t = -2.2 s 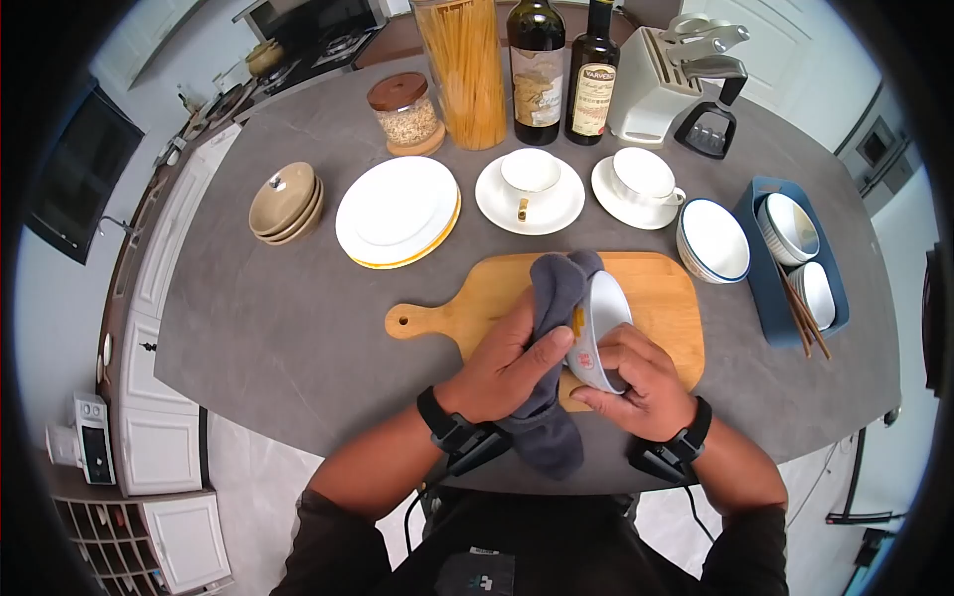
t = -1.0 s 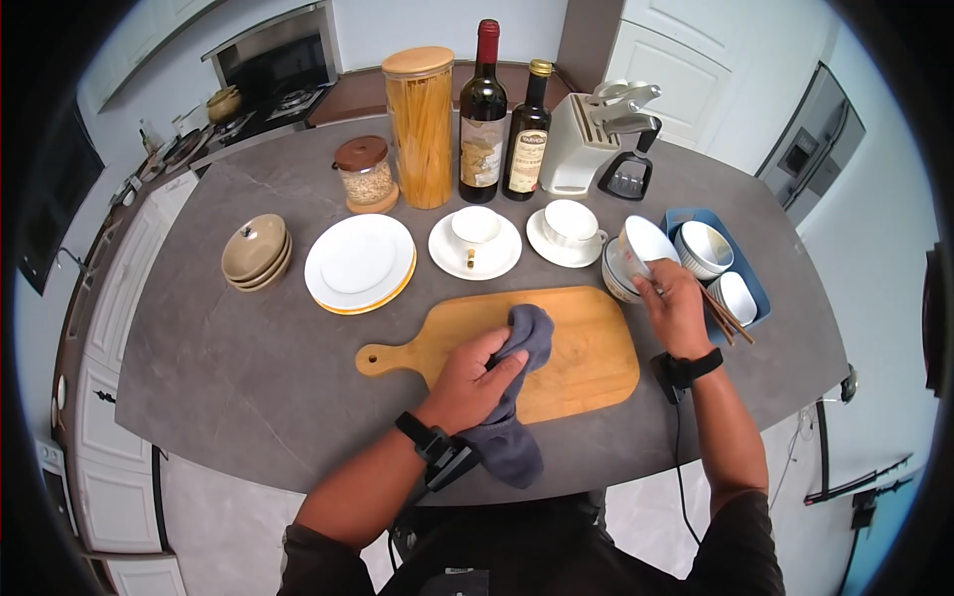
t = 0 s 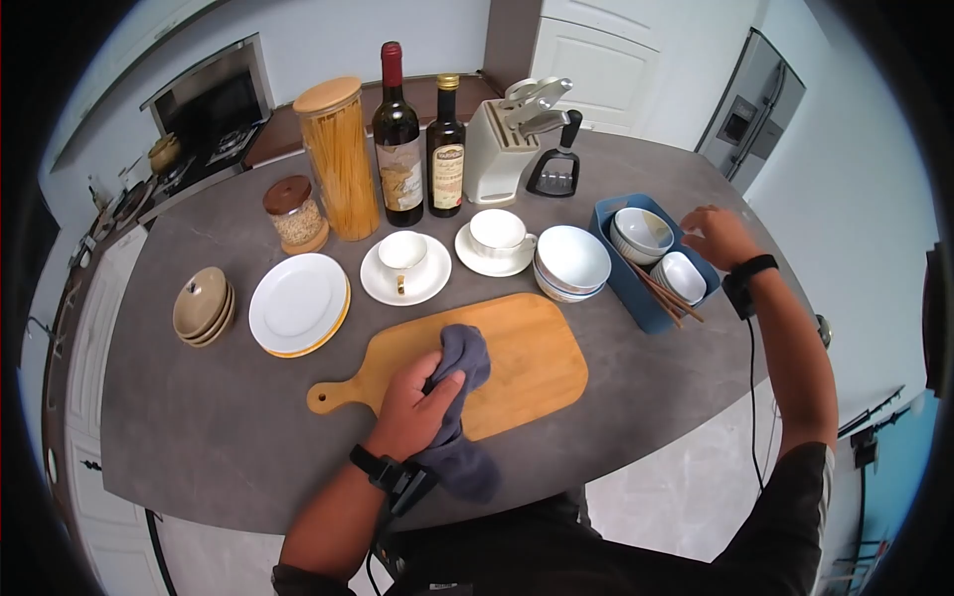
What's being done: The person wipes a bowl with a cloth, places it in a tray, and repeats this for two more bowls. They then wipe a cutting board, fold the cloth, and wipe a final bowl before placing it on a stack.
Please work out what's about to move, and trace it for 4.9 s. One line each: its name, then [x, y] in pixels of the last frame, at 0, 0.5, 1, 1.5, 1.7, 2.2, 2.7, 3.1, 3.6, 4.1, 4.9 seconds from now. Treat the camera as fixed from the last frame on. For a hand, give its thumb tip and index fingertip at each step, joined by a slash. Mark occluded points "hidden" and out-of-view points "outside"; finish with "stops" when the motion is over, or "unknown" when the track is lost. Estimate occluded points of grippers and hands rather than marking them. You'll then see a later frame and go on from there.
dark gray cloth: [458, 414] [457, 414] [455, 415] [416, 391] [411, 390] [426, 363] [435, 387] [424, 394] [424, 406] [430, 430] [446, 438]
white bowl with blue patterned interior: [644, 231] [639, 232] [659, 174] [466, 324] [450, 331] [454, 340] [463, 340] [463, 346] [459, 354] [467, 382] [487, 396]
left hand: [461, 377]/[461, 360] [460, 379]/[458, 363] [456, 374]/[455, 360] [386, 339]/[402, 319] [388, 341]/[401, 312] [445, 368]/[450, 346] [444, 368]/[434, 363] [412, 346]/[415, 351] [420, 348]/[421, 323] [447, 365]/[455, 352] [462, 387]/[474, 375]
right hand: [690, 242]/[687, 230] [661, 255]/[656, 248] [690, 183]/[678, 192] [517, 309]/[497, 316] [495, 309]/[475, 321] [496, 320]/[474, 333] [507, 314]/[490, 333] [508, 314]/[489, 332] [501, 323]/[482, 337] [491, 329]/[477, 349] [498, 327]/[492, 365]

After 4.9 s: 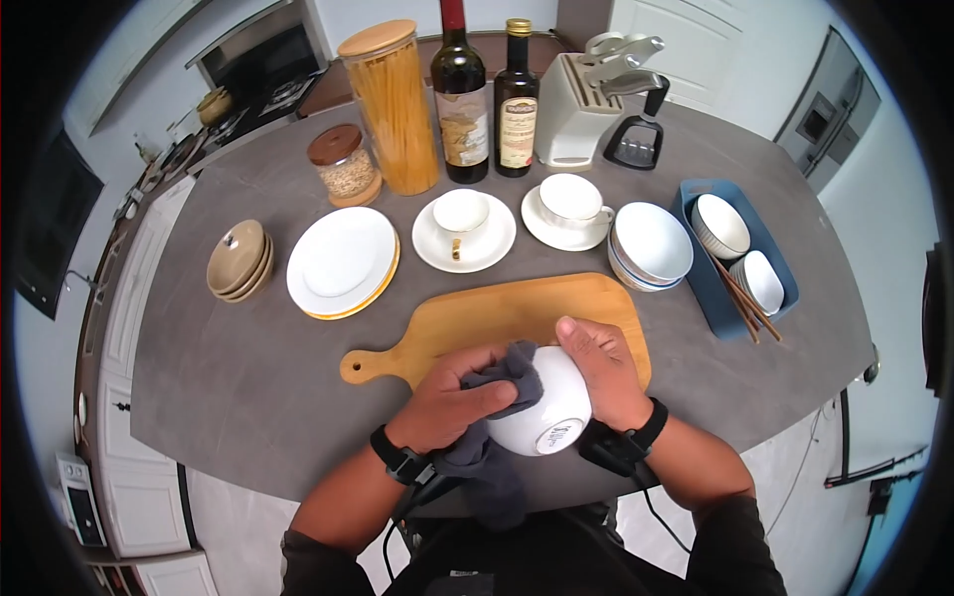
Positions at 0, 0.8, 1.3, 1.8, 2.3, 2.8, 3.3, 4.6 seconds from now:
dark gray cloth: [484, 443] [490, 439] [482, 394] [497, 494] [487, 481] [493, 468] [492, 464] [514, 455]
white bowl with blue patterned interior: [538, 399] [551, 391] [537, 405] [543, 407] [532, 398] [528, 379] [516, 369] [528, 357]
left hand: [511, 389]/[527, 372] [511, 386]/[527, 368] [482, 327]/[491, 304] [517, 461]/[548, 410] [533, 419]/[538, 381] [520, 384]/[531, 358] [498, 364]/[514, 336] [505, 385]/[517, 326]
right hand: [563, 319]/[550, 361] [584, 301]/[562, 342] [567, 333]/[557, 366] [573, 315]/[559, 359] [567, 308]/[550, 352] [560, 309]/[536, 340] [563, 306]/[529, 326] [580, 325]/[541, 308]

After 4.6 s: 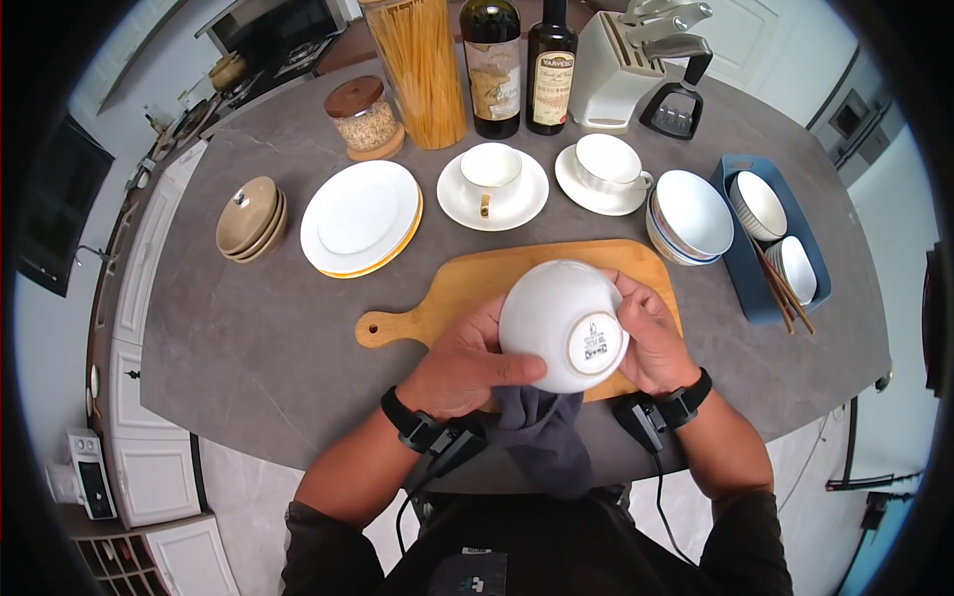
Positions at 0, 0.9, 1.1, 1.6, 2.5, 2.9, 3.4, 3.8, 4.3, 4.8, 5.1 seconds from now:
dark gray cloth: [543, 435] [549, 446] [550, 443] [560, 439] [571, 415] [568, 413] [568, 415] [569, 417] [566, 410] stops
white bowl with blue patterned interior: [563, 326] [562, 360] [569, 350] [568, 352] [578, 328] [570, 322] [568, 327] [569, 330] [569, 323] [564, 317] [566, 315]
left hand: [539, 358]/[552, 292] [527, 328]/[548, 320] [529, 332]/[549, 312] [524, 334]/[550, 317] [537, 344]/[557, 291] [522, 326]/[546, 286] [515, 323]/[543, 292] [517, 326]/[552, 296] [523, 329]/[549, 289] [513, 316]/[537, 279] [514, 318]/[535, 275]
right hand: [624, 295]/[578, 274] [609, 332]/[568, 297] [624, 314]/[575, 288] [620, 311]/[578, 290] [633, 291]/[589, 276] [627, 292]/[584, 276] [625, 303]/[581, 281] [620, 310]/[583, 284] [628, 308]/[583, 278] stops

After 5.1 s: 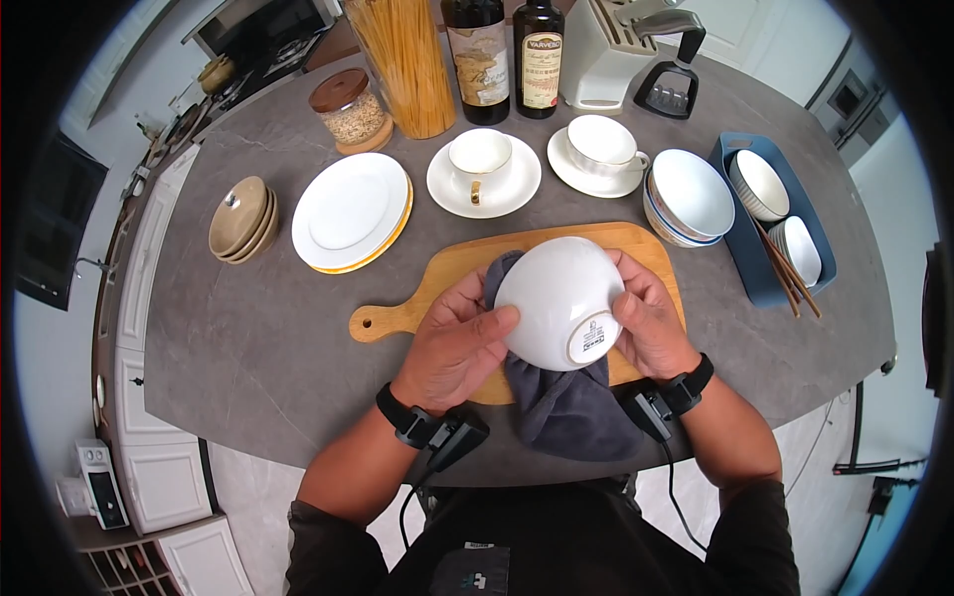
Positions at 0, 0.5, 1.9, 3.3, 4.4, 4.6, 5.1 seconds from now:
dark gray cloth: [563, 398] [562, 403] [546, 379] [538, 419] [537, 412] stops
white bowl with blue patterned interior: [560, 302] [556, 309] [551, 285] [536, 304] [705, 166] [702, 177] [702, 186]
left hand: [505, 307]/[527, 262] [504, 302]/[532, 267] [462, 253]/[503, 244] [474, 265]/[504, 283] [501, 280]/[495, 314] [504, 283]/[497, 313] [513, 291]/[498, 316]
right hand: [622, 295]/[576, 261] [615, 304]/[571, 266] [568, 356]/[577, 326] [583, 299]/[565, 294] [743, 187]/[737, 193] [738, 194]/[740, 203] [736, 203]/[736, 224]

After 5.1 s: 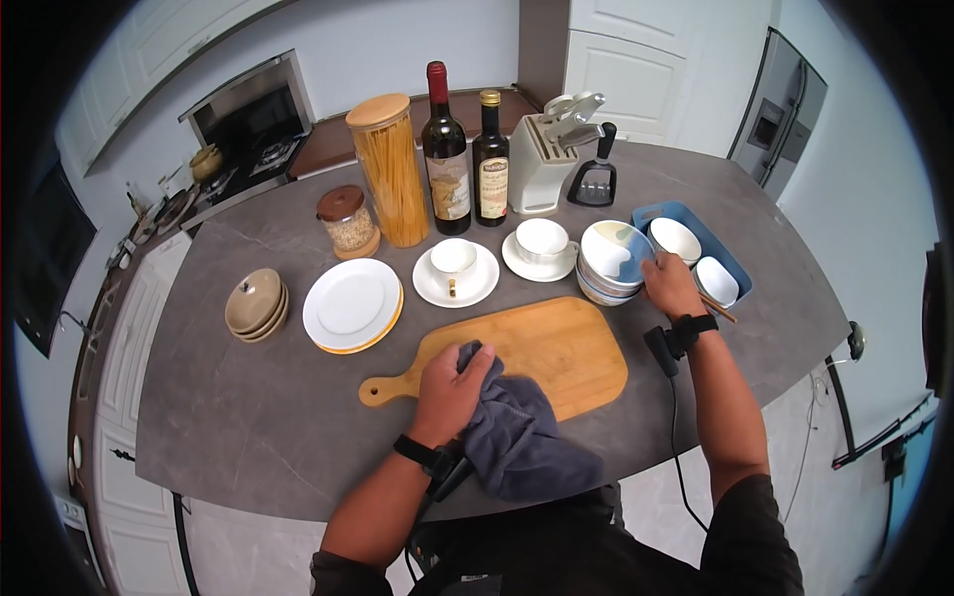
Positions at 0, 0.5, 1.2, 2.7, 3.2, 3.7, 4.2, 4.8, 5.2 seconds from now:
dark gray cloth: [517, 434] [519, 432] [517, 430] [510, 400] [514, 404] [512, 409] [509, 401] [507, 425] [506, 427]
white ribbed bowl with dark rim: [674, 241] [674, 241] [667, 238] [539, 344] [526, 344] [521, 350] [525, 344] [510, 366] [510, 367]
left hand: [488, 347]/[478, 369] [491, 347]/[482, 364] [489, 350]/[484, 361] [467, 351]/[484, 322] [495, 354]/[481, 329] [491, 359]/[481, 331] [476, 350]/[466, 326] [482, 354]/[474, 345] [481, 361]/[472, 348]
right hand: [644, 261]/[649, 277] [693, 214]/[702, 223] [678, 267]/[676, 256] [563, 336]/[571, 325] [564, 336]/[560, 312] [551, 356]/[541, 313] [550, 351]/[549, 306] [534, 382]/[524, 320] [532, 375]/[524, 323]

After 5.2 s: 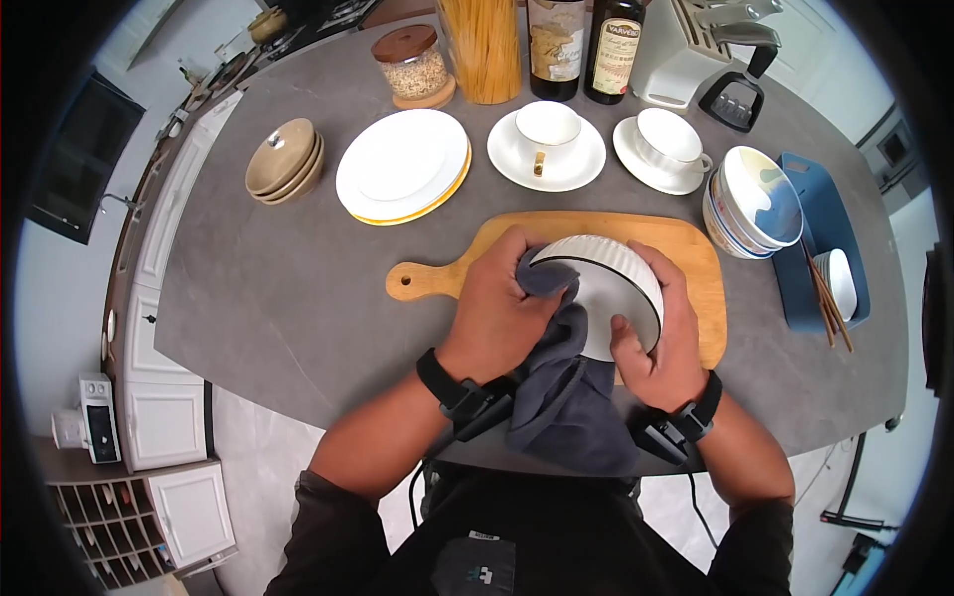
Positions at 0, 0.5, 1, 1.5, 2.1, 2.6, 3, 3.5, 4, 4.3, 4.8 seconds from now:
dark gray cloth: [566, 384] [564, 385] [577, 379] [576, 378] [577, 382] [577, 382] [575, 386] [588, 382] [593, 378] [592, 404] [601, 413]
white ribbed bowl with dark rim: [595, 298] [599, 302] [613, 287] [605, 297] [610, 300] [610, 300] [609, 303] [619, 283] [604, 257] [611, 289] [587, 267]
left hand: [559, 280]/[550, 258] [553, 273]/[551, 261] [588, 286]/[584, 260] [564, 269]/[561, 248] [566, 275]/[565, 249] [556, 281]/[570, 245] [561, 283]/[574, 246] [591, 298]/[580, 231] [570, 259]/[572, 224] [525, 243]/[587, 238] [529, 231]/[587, 237]
right hand: [624, 324]/[637, 248] [638, 327]/[635, 252] [649, 314]/[660, 242] [648, 320]/[636, 250] [655, 321]/[644, 246] [653, 318]/[637, 244] [653, 319]/[634, 243] [625, 302]/[642, 240] [613, 328]/[639, 231] [633, 298]/[630, 248] [641, 287]/[630, 250]

